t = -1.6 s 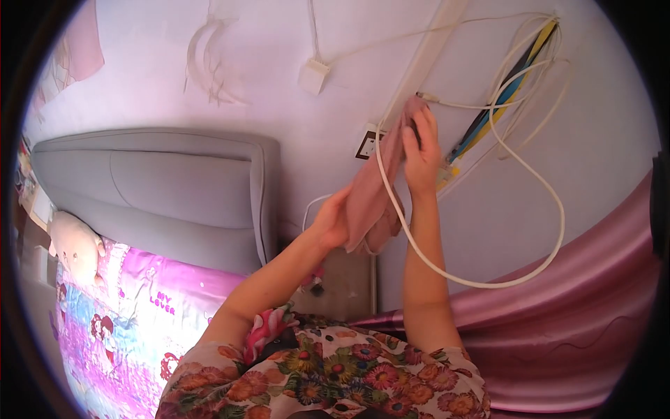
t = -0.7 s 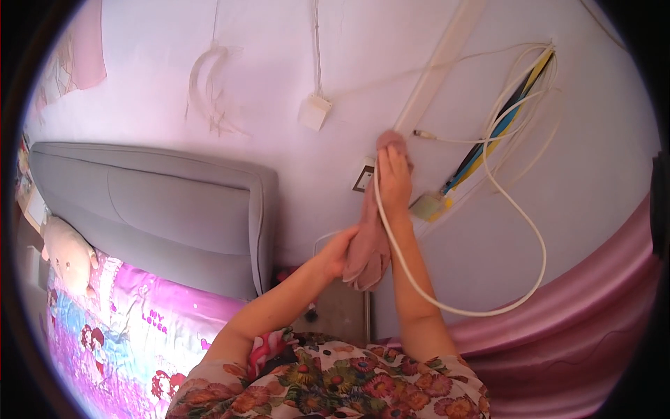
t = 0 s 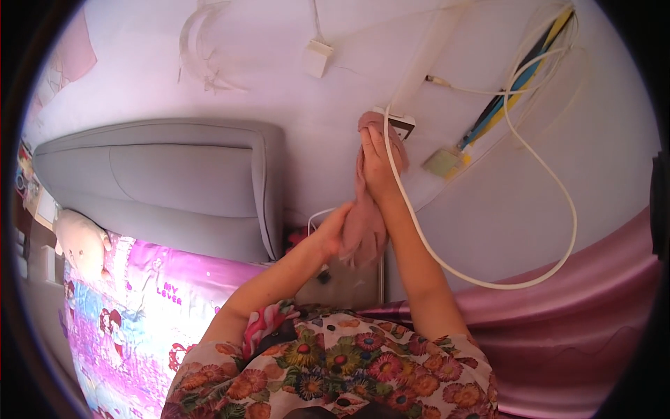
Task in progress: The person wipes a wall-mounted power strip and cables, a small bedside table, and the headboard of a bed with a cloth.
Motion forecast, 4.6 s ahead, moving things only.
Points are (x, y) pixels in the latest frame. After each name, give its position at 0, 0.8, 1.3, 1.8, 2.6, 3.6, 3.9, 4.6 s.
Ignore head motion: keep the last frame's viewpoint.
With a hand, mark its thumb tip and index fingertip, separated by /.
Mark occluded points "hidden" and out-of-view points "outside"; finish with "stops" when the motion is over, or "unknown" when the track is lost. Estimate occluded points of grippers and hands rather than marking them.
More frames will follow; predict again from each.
pink cloth with panda patch: (365, 189) (364, 204) (375, 195) (377, 195) (377, 189) (351, 175) (351, 183) (317, 195)
thin white charging cable: (315, 215) (319, 220) (321, 215) (321, 211) (322, 206) (303, 208) (304, 209) (267, 209)
left hand: (358, 204)/(374, 210) (360, 216)/(375, 222) (359, 216)/(372, 222) (362, 209)/(378, 217) (359, 202)/(378, 208) (341, 198)/(356, 203) (344, 196)/(359, 201) (294, 191)/(313, 187)
right hand: (368, 149)/(367, 132) (380, 172)/(381, 155) (399, 147)/(411, 133) (411, 139)/(422, 125) (412, 141)/(408, 120) (373, 138)/(375, 126) (370, 142)/(365, 132) (372, 180)/(368, 172)

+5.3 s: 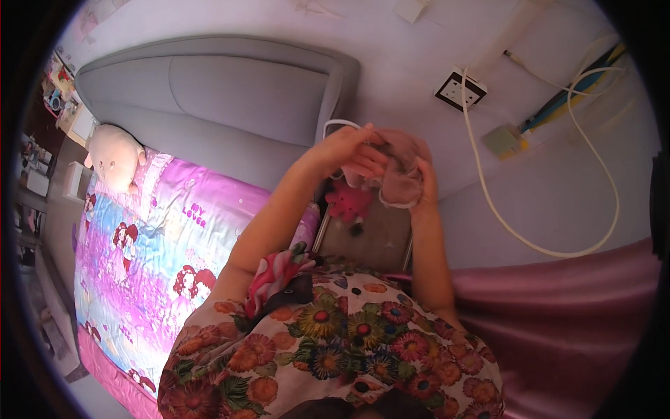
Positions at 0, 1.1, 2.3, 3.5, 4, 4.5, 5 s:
pink cloth with panda patch: (403, 152) (384, 235) (397, 191) (415, 131) (423, 147) (424, 139) (398, 106)
pink cloth with white trim: (400, 189) (395, 260) (409, 224) (381, 177) (372, 183) (370, 162) (357, 136)
thin white charging cable: (335, 123) (485, 89) (418, 87) stops
left hand: (373, 125)/(381, 146) (430, 71)/(442, 68) (412, 196)/(424, 149) (386, 114)/(398, 114) (382, 129)/(397, 124) (389, 135)/(398, 113) (340, 91)/(346, 73)
right hand: (417, 160)/(408, 148) (411, 240)/(400, 234) (417, 184)/(409, 169) (418, 161)/(435, 132) (463, 141)/(460, 130) (448, 124)/(449, 96) (426, 137)/(429, 127)

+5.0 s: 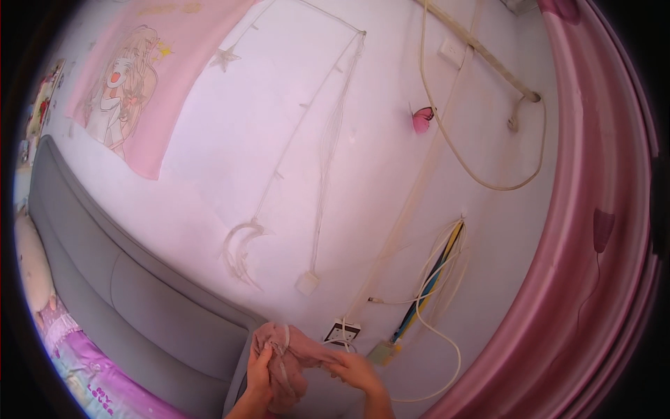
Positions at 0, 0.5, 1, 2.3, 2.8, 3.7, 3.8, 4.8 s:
pink cloth with panda patch: (304, 351) (313, 357) (339, 364) (326, 302) (284, 343) (295, 353) (298, 356) (307, 353)
pink cloth with white trim: (281, 372) (279, 372) (286, 371) (284, 384) (277, 386) (271, 377) (272, 376) hidden
red patterned cloth: outside outside outside outside outside (354, 316) (352, 312) (487, 210)
left hand: (268, 343)/(268, 330) (268, 348)/(271, 338) (274, 349)/(286, 348) (295, 364)/(299, 365) (289, 341)/(290, 333) (294, 350)/(295, 323) (299, 349)/(300, 320) (308, 339)/(302, 299)
right hand: (326, 367)/(325, 361) (347, 345)/(348, 339) (366, 317)/(354, 312) (324, 285)/(331, 274) (301, 334)/(304, 322) (355, 330)/(355, 309) (355, 324)/(355, 303) (495, 205)/(492, 197)

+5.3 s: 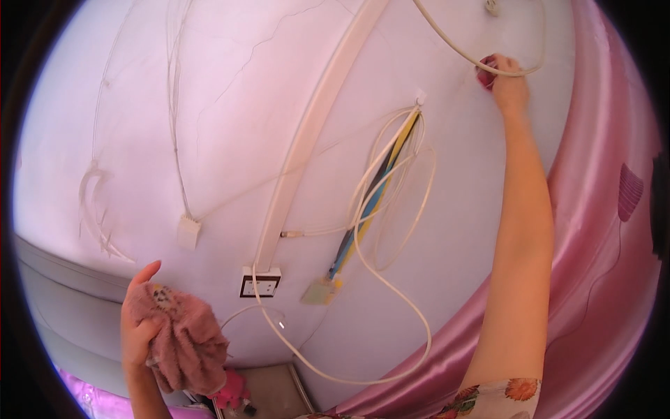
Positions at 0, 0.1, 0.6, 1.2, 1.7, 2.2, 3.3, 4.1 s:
pink cloth with panda patch: (183, 335) (173, 337) (176, 339) (156, 345) (161, 342) (159, 347) (169, 349) (172, 402)
red patterned cloth: (489, 71) (503, 50) (459, 86) (480, 167) (475, 172) (434, 186) (365, 389) (310, 389)
left hand: (158, 322)/(154, 264) (150, 326)/(144, 270) (152, 326)/(147, 273) (130, 325)/(145, 289) (142, 315)/(155, 292) (140, 323)/(154, 304) (147, 326)/(164, 310) (164, 385)/(163, 381)
right hand: (499, 71)/(496, 59) (509, 56)/(509, 44) (468, 96)/(463, 93) (484, 189)/(473, 179) (489, 184)/(484, 163) (423, 208)/(421, 192) (379, 399)/(375, 390) (319, 382)/(315, 378)

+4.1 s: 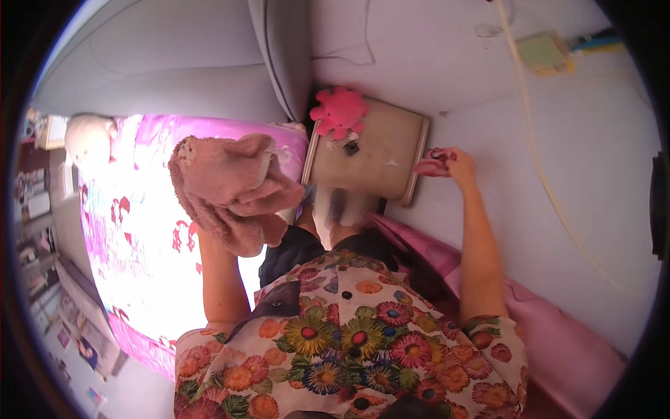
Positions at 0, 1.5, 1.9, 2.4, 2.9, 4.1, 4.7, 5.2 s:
pink cloth with panda patch: (230, 189) (310, 243) (313, 225) (327, 240) (306, 230) (239, 212) (283, 240) (291, 243)
red patterned cloth: (434, 163) (282, 204) (353, 204) (365, 183) (331, 197) (343, 178) (346, 162) (291, 161)
pink octopus plush: (339, 111) (277, 162) (280, 168) stops
black charger plug: (351, 149) (351, 149) (351, 149) (351, 149) (351, 149) (349, 152) (240, 154) (240, 154)
small white flower ornament: (353, 136) (353, 136) (353, 136) (353, 136) (353, 136) (353, 136) (357, 139) (290, 135)
small white flower ornament: (330, 145) (330, 145) (330, 145) (330, 145) (330, 145) (330, 145) (330, 145) (286, 139)
left hand: (218, 160)/(219, 151) (304, 221)/(321, 220) (314, 192)/(320, 202) (337, 218)/(339, 224) (309, 207)/(313, 208) (254, 197)/(247, 197) (266, 216)/(280, 214) (280, 215)/(294, 214)
right hand: (450, 159)/(446, 151) (294, 176)/(300, 176) (365, 189)/(358, 190) (376, 162)/(381, 161) (338, 172)/(334, 172) (342, 158)/(353, 149) (344, 150)/(355, 135) (294, 147)/(303, 128)

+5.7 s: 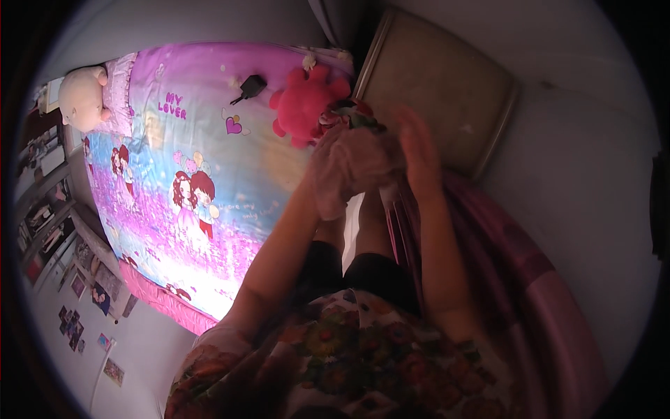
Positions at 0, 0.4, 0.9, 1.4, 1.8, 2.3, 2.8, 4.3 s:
pink cloth with panda patch: (358, 162) (395, 151) (407, 49) (444, 51) (433, 177) (475, 111) (472, 66) (464, 139)
pink cloth with white trim: hidden (380, 143) (379, 224) (352, 221) (355, 222) (343, 218) (341, 222) (349, 228)
red patterned cloth: (345, 113) (350, 123) (364, 202) (355, 192) (355, 188) (346, 188) (347, 191) (354, 192)
left hand: (354, 170)/(359, 150) (357, 127)/(385, 132) (386, 206)/(401, 205) (353, 198)/(367, 204) (353, 201)/(366, 204) (338, 192)/(357, 200) (341, 200)/(359, 212) (348, 199)/(366, 210)
right hand: (382, 141)/(381, 119) (421, 148)/(427, 135) (423, 39)/(428, 33) (450, 60)/(451, 50) (440, 178)/(450, 167) (465, 125)/(480, 113) (478, 61)/(481, 54) (477, 137)/(480, 128)

